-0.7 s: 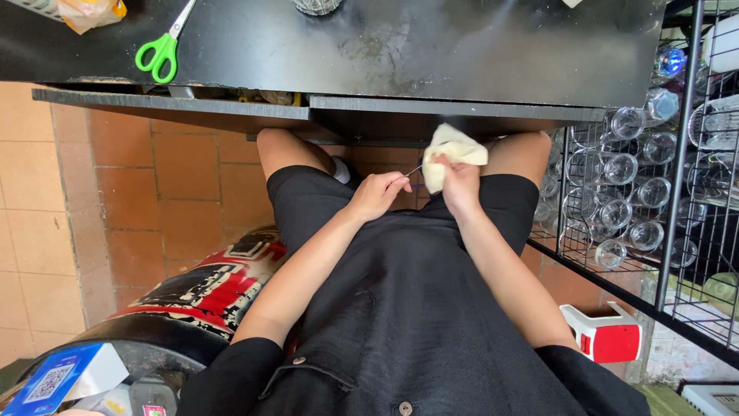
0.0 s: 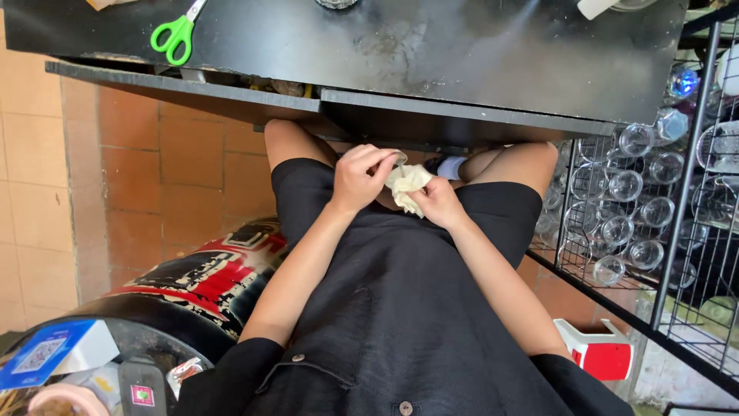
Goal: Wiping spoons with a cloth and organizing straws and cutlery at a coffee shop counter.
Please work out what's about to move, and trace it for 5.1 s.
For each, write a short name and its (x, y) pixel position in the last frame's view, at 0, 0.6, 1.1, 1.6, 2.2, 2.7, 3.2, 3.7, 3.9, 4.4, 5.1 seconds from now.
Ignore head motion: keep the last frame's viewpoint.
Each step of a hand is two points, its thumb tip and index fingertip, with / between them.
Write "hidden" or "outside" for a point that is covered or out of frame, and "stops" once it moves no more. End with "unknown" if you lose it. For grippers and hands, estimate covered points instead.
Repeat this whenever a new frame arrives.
long metal spoon: (397, 165) (405, 161) (434, 172) (440, 173) (435, 157) (441, 174) stops
pale yellow cloth: (409, 185) (418, 176) (453, 158) (475, 155) (432, 169) (469, 159) (475, 154) stops
left hand: (393, 155)/(393, 152) (392, 141)/(389, 141) (418, 183)/(418, 185) (420, 192)/(416, 205) (412, 185)/(409, 195) (419, 194)/(410, 207) stops
right hand: (406, 190)/(402, 184) (411, 184)/(408, 179) (447, 155)/(438, 145) (472, 148)/(470, 138) (429, 165)/(424, 159) (467, 151)/(471, 139) (472, 150)/(470, 154) (467, 152)/(460, 158) (468, 149)/(464, 146) stops

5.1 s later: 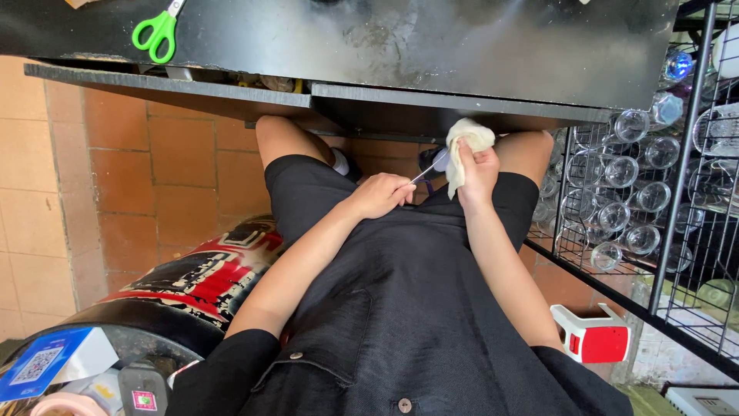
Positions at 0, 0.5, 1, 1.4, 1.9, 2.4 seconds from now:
long metal spoon: (435, 165) (429, 163) (435, 166) (435, 165) (434, 167) (426, 154)
pale yellow cloth: (465, 146) (442, 152) (463, 145) (462, 144) (461, 146) (424, 163)
right hand: (461, 142)/(459, 140) (439, 150)/(436, 157) (457, 142)/(458, 140) (455, 145)/(459, 140) (457, 146)/(457, 146) (426, 162)/(421, 163)

